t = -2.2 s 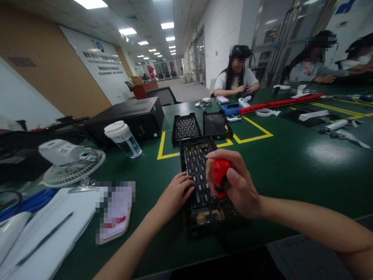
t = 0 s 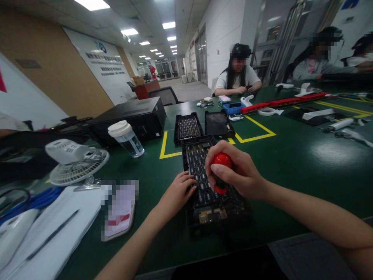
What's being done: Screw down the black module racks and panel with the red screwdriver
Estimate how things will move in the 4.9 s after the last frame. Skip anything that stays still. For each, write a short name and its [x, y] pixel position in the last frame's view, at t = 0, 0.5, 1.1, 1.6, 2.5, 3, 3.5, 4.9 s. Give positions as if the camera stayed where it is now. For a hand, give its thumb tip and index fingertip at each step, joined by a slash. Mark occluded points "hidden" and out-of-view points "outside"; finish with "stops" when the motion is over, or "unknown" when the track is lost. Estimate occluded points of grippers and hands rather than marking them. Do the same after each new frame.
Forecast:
red and black screwdriver: [222, 169] [222, 170] [215, 170] [220, 170] [219, 176] [226, 169] [224, 170] [217, 170]
right hand: [197, 166]/[195, 164] [193, 165]/[196, 164] [201, 161]/[190, 152] [210, 170]/[198, 157] [200, 186]/[204, 160] [200, 171]/[216, 155] [194, 172]/[211, 155] [211, 163]/[195, 154]

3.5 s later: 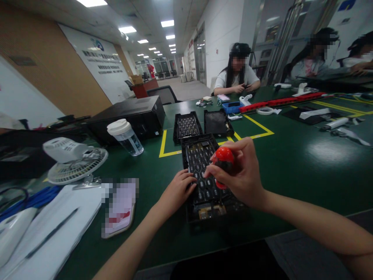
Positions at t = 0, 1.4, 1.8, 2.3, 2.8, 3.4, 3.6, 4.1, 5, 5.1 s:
right hand: [194, 167]/[211, 150] [211, 156]/[196, 149] [209, 161]/[194, 149] [203, 169]/[200, 148] [194, 173]/[200, 155] [197, 160]/[205, 147] [197, 162]/[208, 148] [217, 153]/[207, 145] [214, 155]/[199, 149] [213, 156]/[198, 150]

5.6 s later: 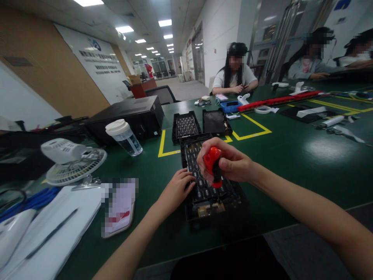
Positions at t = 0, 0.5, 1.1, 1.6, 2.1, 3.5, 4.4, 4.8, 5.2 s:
red and black screwdriver: [214, 164] [217, 165] [218, 160] [218, 163] [215, 155] [215, 164] [222, 160] [225, 159] [228, 160]
right hand: [206, 161]/[192, 151] [200, 168]/[190, 149] [193, 156]/[194, 141] [193, 164]/[196, 144] [194, 156]/[194, 139] [208, 152]/[192, 149] [201, 156]/[204, 142] [200, 155]/[209, 143] [199, 156]/[213, 144]

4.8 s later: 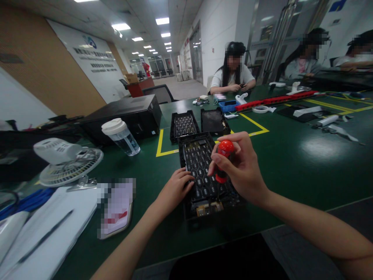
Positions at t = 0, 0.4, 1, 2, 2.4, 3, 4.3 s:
red and black screwdriver: [224, 157] [227, 158] [225, 159] [221, 159] [216, 156] stops
right hand: [198, 154]/[208, 141] [197, 154]/[211, 142] [191, 154]/[209, 147] [215, 139]/[197, 137] [209, 135]/[196, 142] [212, 138]/[198, 142] [197, 153]/[200, 137]

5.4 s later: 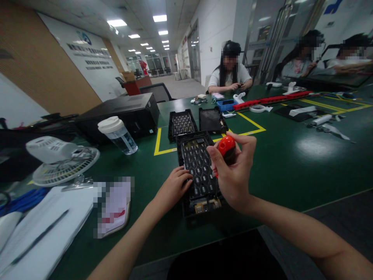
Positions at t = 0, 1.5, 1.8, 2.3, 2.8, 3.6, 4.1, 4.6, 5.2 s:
red and black screwdriver: [226, 152] [213, 154] [211, 157] [212, 156] [211, 158] [214, 158] [220, 157] [218, 157] [217, 157]
right hand: [195, 146]/[213, 134] [203, 139]/[203, 150] [200, 148]/[197, 159] [196, 145]/[192, 151] [189, 148]/[187, 151] [187, 147]/[187, 149] [193, 145]/[195, 146] [208, 134]/[193, 141] [209, 134]/[196, 145]

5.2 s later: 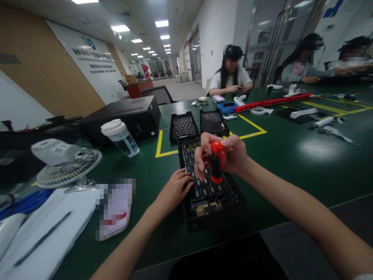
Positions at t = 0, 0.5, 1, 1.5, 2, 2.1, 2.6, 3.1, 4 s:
red and black screwdriver: [217, 161] [219, 162] [215, 160] [219, 158] [220, 162] [219, 162] [218, 163] [216, 165] [227, 162]
right hand: [209, 138]/[197, 148] [204, 135]/[200, 154] [196, 139]/[202, 157] [201, 135]/[202, 153] [201, 138]/[196, 157] [201, 138]/[194, 156] [201, 138]/[194, 154] [195, 143]/[189, 149] [201, 144]/[203, 147]

